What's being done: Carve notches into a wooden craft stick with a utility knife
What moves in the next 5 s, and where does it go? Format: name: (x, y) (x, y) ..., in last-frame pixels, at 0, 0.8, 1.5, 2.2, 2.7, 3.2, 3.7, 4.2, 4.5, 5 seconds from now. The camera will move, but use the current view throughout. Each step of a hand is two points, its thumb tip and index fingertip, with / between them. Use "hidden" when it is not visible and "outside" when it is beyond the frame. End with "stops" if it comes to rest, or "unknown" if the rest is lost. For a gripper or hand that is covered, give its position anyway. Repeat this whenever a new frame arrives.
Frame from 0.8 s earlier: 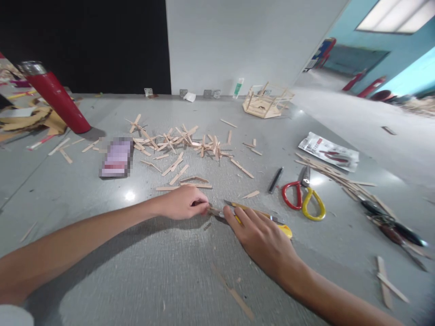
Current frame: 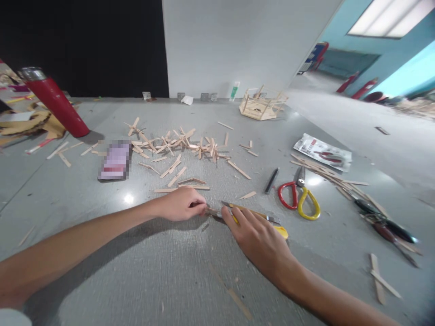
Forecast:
yellow utility knife: (243, 223) (267, 224) (297, 242) (291, 244) (287, 246) (311, 231) (278, 272) (294, 269) (287, 227) (238, 229)
wooden craft stick: (211, 211) (210, 205) (245, 233) (238, 245) (235, 255) (248, 222) (230, 198) (237, 213) (226, 193) (207, 208)
left hand: (207, 208)/(198, 219) (206, 204)/(208, 206) (229, 240)/(241, 232) (229, 253)/(255, 226) (231, 266)/(262, 235) (235, 228)/(229, 247) (223, 235)/(223, 241) (221, 235)/(229, 242) (219, 205)/(214, 220) (208, 212)/(196, 219)
right hand: (238, 218)/(224, 212) (244, 214)/(241, 198) (261, 229)/(254, 228) (256, 237)/(249, 241) (253, 240)/(247, 249) (278, 215)/(279, 207) (264, 264)/(266, 236) (275, 269)/(295, 238) (270, 236)/(275, 199) (240, 227)/(226, 220)

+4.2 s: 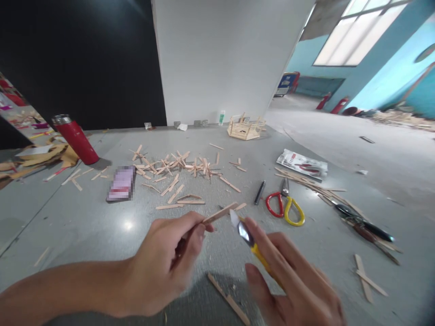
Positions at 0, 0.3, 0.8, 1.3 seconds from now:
yellow utility knife: (259, 253) (258, 226) (232, 238) (243, 241)
wooden craft stick: (217, 215) (213, 203) (203, 220) (202, 225)
left hand: (206, 231)/(214, 238) (206, 211)/(205, 225) (203, 223)/(194, 231) (198, 226)/(190, 233)
right hand: (252, 260)/(251, 226) (249, 236)/(247, 204) (233, 236)/(221, 231) (229, 236)/(220, 238)

